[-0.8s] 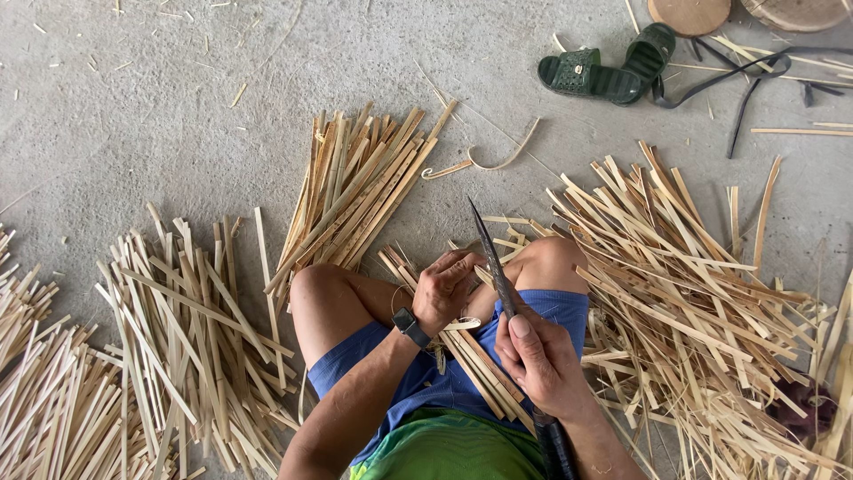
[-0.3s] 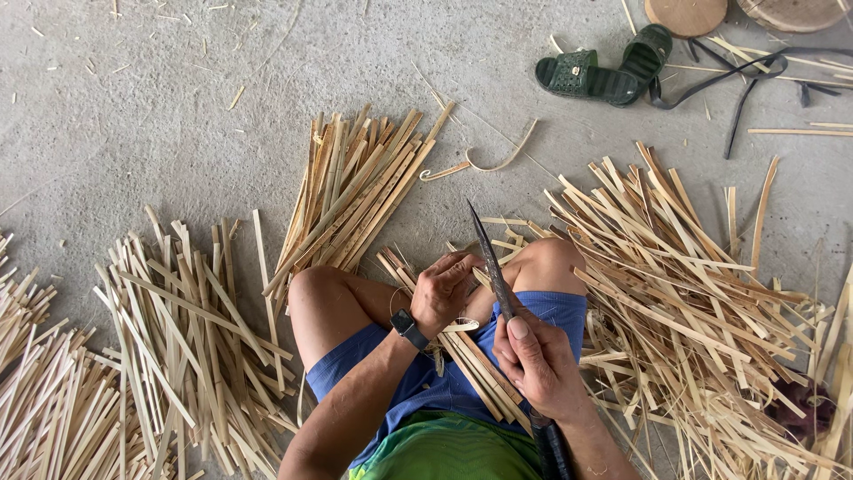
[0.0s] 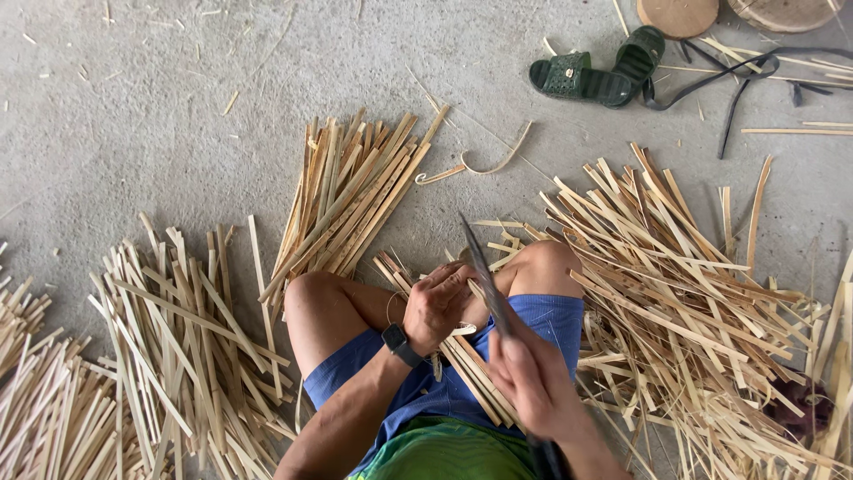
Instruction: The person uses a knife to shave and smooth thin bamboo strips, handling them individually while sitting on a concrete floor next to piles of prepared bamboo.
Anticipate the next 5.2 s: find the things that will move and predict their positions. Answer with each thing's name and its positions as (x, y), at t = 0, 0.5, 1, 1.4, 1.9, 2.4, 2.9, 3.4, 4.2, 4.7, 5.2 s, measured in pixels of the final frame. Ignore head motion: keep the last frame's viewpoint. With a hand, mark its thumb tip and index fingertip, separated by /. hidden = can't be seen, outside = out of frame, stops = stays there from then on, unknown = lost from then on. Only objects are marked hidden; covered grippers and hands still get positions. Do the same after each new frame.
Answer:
long knife with black handle: (507, 329) (501, 314) (509, 320) (597, 330) (583, 324) (556, 345) (591, 343) (746, 359) (643, 330) (616, 317) (592, 331)
thin bamboo strip: (473, 285) (467, 282) (475, 278) (509, 256) (524, 306) (395, 377) (391, 375) (249, 231) (212, 255) hidden hidden
thin bamboo strip: hidden hidden hidden hidden hidden hidden hidden hidden hidden (481, 371) (469, 322)
left hand: (466, 288)/(474, 269) (468, 292)/(467, 261) (483, 288)/(481, 288) (426, 251)/(437, 255) (525, 324)/(519, 303) (349, 344)/(385, 347) (374, 392)/(394, 422) (277, 311)/(292, 306) (246, 303)/(250, 302) (461, 365)/(477, 349) (456, 322)/(464, 317)
right hand: (508, 341)/(483, 298) (496, 319)/(473, 283) (529, 313)/(481, 307) (623, 285)/(585, 253) (602, 292)/(539, 284) (569, 303)/(524, 331) (622, 313)/(561, 326) (755, 340)/(693, 324) (662, 310)/(617, 312) (633, 303)/(591, 299) (610, 298)/(568, 294)

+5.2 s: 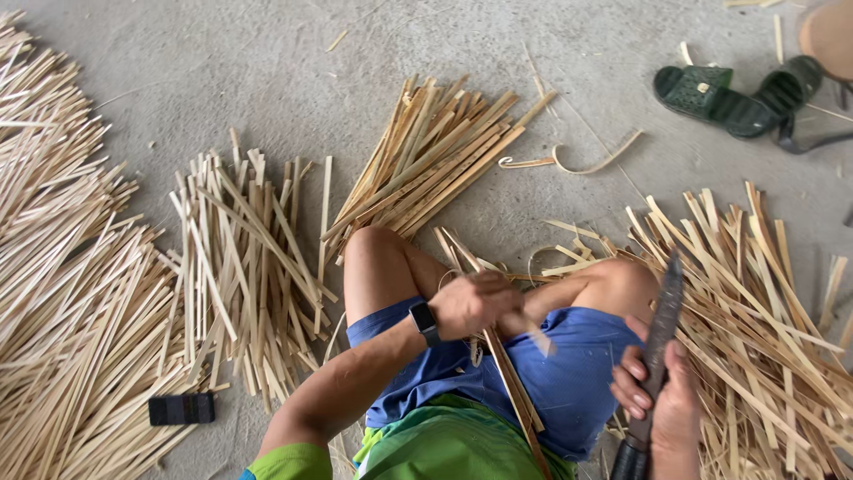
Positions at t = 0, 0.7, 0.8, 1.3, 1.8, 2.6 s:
long knife with black handle: (653, 367) (575, 327) (575, 326) (570, 330) (583, 332) (572, 321)
thin bamboo strip: (520, 320) (534, 265) (534, 264) (532, 270) (541, 266) (544, 272)
left hand: (506, 316)/(516, 313) (527, 272)/(548, 249) (526, 271)/(546, 249) (525, 273)/(545, 252) (528, 268)/(550, 249) (558, 285)/(540, 267)
right hand: (687, 338)/(634, 320) (581, 325)/(547, 315) (581, 327)/(553, 294) (571, 323)/(547, 338) (592, 360)/(575, 302) (585, 314)/(551, 280)

